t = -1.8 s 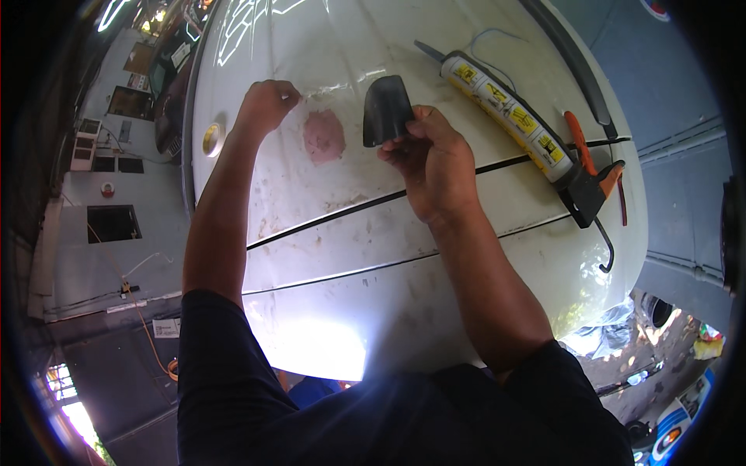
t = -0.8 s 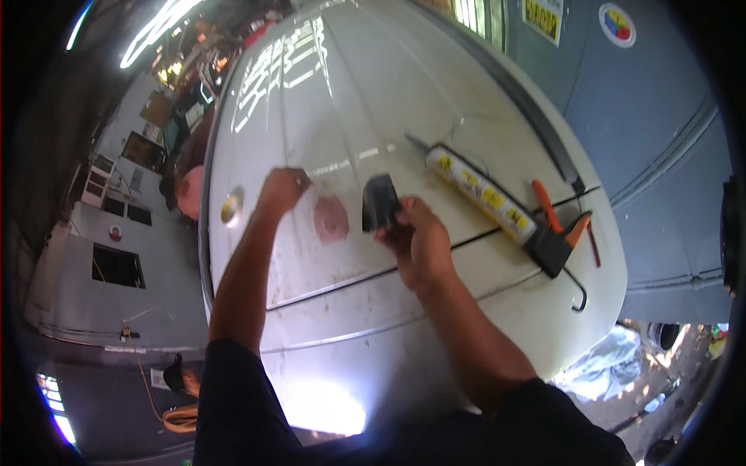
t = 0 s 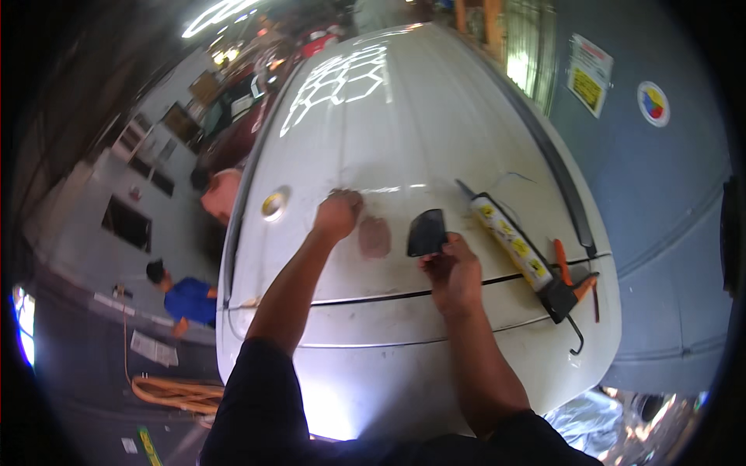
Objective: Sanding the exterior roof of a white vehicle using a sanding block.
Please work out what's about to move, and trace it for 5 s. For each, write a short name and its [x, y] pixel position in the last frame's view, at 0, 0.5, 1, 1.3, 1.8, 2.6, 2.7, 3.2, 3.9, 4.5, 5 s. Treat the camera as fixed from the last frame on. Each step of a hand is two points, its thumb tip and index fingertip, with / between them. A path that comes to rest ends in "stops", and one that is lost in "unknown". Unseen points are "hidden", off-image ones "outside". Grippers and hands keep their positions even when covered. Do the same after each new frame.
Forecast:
black sandpaper sanding block: [427, 232] [433, 234] [431, 235] [430, 236] [429, 236] [425, 237] [428, 238] [424, 238] [425, 239] [419, 242] [414, 240]
left hand: [362, 202]/[361, 200] [369, 204]/[369, 202] [363, 204]/[366, 201] [364, 206]/[366, 204] [364, 205]/[365, 203] [364, 203]/[366, 201] [364, 206]/[365, 204] [359, 207]/[360, 204] [363, 205]/[365, 203] [362, 206]/[364, 205] [367, 230]/[368, 218]
right hand: [450, 244]/[445, 239] [459, 243]/[452, 240] [452, 245]/[449, 242] [451, 246]/[448, 244] [448, 246]/[445, 244] [445, 248]/[442, 244] [444, 249]/[442, 244] [443, 247]/[441, 244] [444, 248]/[443, 244] [438, 252]/[438, 245] [424, 252]/[421, 242]

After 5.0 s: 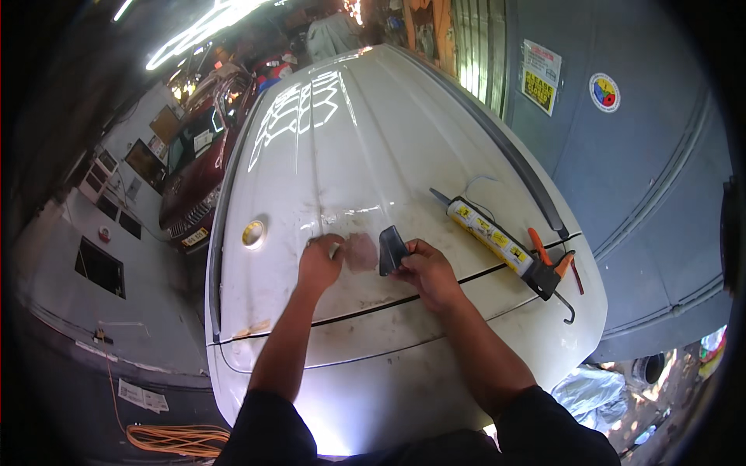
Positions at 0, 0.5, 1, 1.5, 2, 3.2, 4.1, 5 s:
black sandpaper sanding block: [392, 250] [356, 278] [380, 327] [373, 336] [376, 330] [363, 220] [357, 210] [354, 206]
left hand: [343, 250]/[341, 239] [360, 274]/[362, 270] [369, 298]/[359, 286] [362, 301]/[359, 292] [358, 300]/[356, 294] [300, 273]/[293, 265] stops
right hand: [403, 259]/[399, 251] [371, 283]/[369, 278] [376, 297]/[374, 297] [369, 305]/[363, 309] [391, 316]/[362, 308] [366, 234]/[359, 225] [371, 227]/[366, 215] [367, 224]/[362, 211]

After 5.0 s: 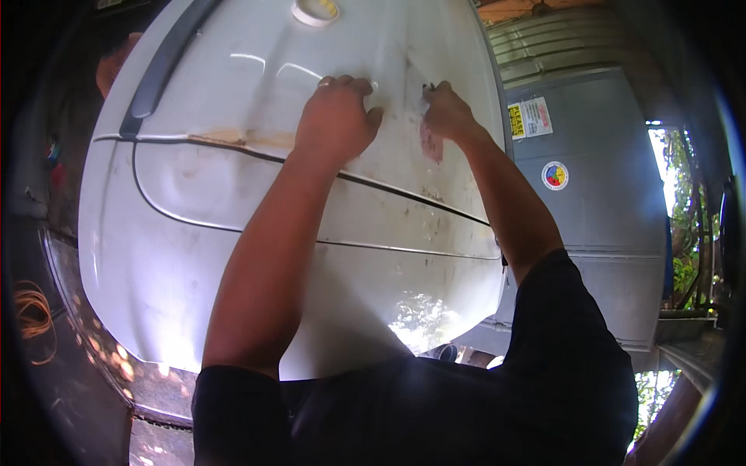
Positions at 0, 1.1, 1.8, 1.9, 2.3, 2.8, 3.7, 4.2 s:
black sandpaper sanding block: [428, 92] [427, 91] [422, 109] [429, 94] [425, 118] [419, 110] [424, 113] [418, 101]
right hand: [429, 117]/[425, 100] [439, 119]/[431, 91] [430, 127]/[426, 105] [434, 121]/[430, 100] [431, 135]/[427, 113] stops

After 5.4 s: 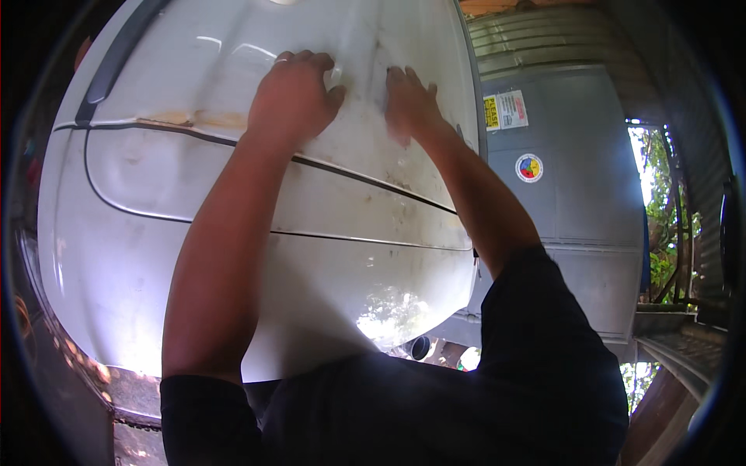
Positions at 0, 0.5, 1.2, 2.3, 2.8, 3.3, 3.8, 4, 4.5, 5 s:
black sandpaper sanding block: [389, 77] [389, 91] [394, 88] [385, 72] [397, 70] [384, 75] [424, 149] [432, 151] [451, 164] [455, 166]
left hand: [340, 85]/[329, 62] [344, 86]/[334, 61] [341, 89]/[335, 64] [331, 93]/[322, 62] [328, 100]/[323, 66] [326, 91]/[317, 56] [376, 116]/[376, 68] [403, 92]/[389, 48] [416, 192]/[423, 146] [406, 109]/[406, 67]
right hand: [399, 108]/[394, 83] [396, 119]/[391, 89] [391, 117]/[395, 90] [384, 109]/[390, 84] [389, 105]/[391, 83] [388, 105]/[385, 85] [430, 158]/[422, 140] [440, 159]/[432, 145] [460, 174]/[454, 159] [464, 173]/[459, 159]

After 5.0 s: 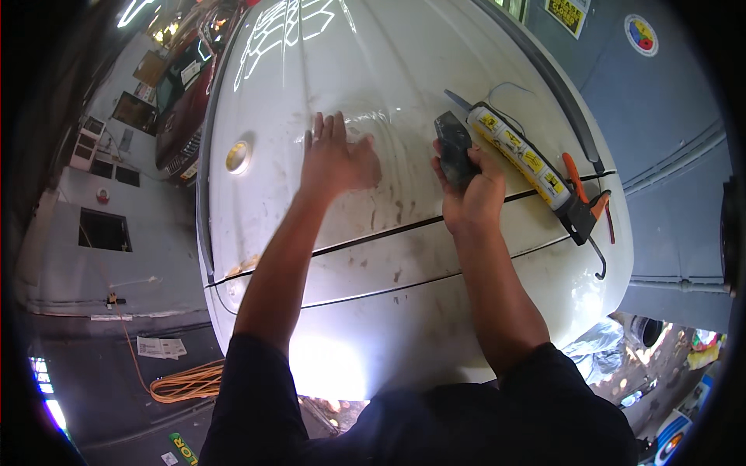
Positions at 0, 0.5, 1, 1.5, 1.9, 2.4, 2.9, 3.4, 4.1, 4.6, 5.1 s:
black sandpaper sanding block: [455, 149] [444, 148] [437, 149] [431, 148] [440, 151] [442, 148] [432, 143] [436, 144] [428, 146] [413, 144] [385, 182]
left hand: [368, 144]/[336, 115] [406, 177]/[375, 138] [381, 126]/[349, 106] [388, 150]/[368, 119] [428, 245]/[404, 194] [381, 220]/[340, 187] [412, 229]/[372, 190] [419, 225]/[381, 187] [408, 227]/[379, 188] [330, 240]/[300, 214] [319, 228]/[284, 206]
right hand: [469, 148]/[457, 136] [463, 149]/[449, 136] [458, 150]/[442, 138] [458, 151]/[442, 139] [459, 150]/[443, 140] [462, 148]/[440, 136] [453, 139]/[432, 130] [445, 145]/[437, 135] [439, 147]/[430, 137] [422, 161]/[416, 144] [407, 211]/[403, 191]

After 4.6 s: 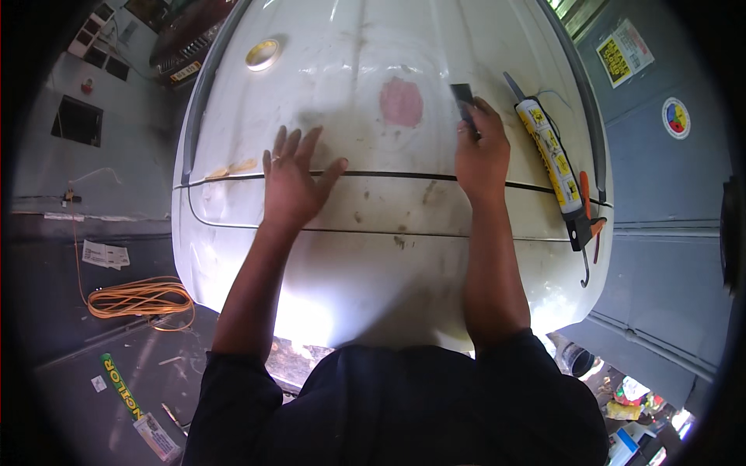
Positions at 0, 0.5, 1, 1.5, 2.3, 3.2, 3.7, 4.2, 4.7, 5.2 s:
black sandpaper sanding block: [465, 105] [419, 128] [433, 124] [437, 127] [395, 155] [513, 225] [466, 97] [407, 51] [398, 80] [403, 68]
left hand: [344, 165]/[318, 130] [336, 150]/[303, 117] [336, 144]/[304, 115] [342, 147]/[307, 117] [338, 144]/[303, 112] [426, 96]/[402, 64] [381, 116]/[369, 85] [380, 120]/[363, 91] [379, 125]/[362, 93] [381, 122]/[360, 87]
right hand: [468, 123]/[467, 106] [431, 163]/[434, 144] [441, 153]/[448, 132] [447, 150]/[455, 132] [406, 187]/[411, 163] [515, 217]/[511, 187] [451, 97]/[457, 88] [411, 53]/[411, 51] [416, 90]/[409, 65] [417, 78]/[411, 55]

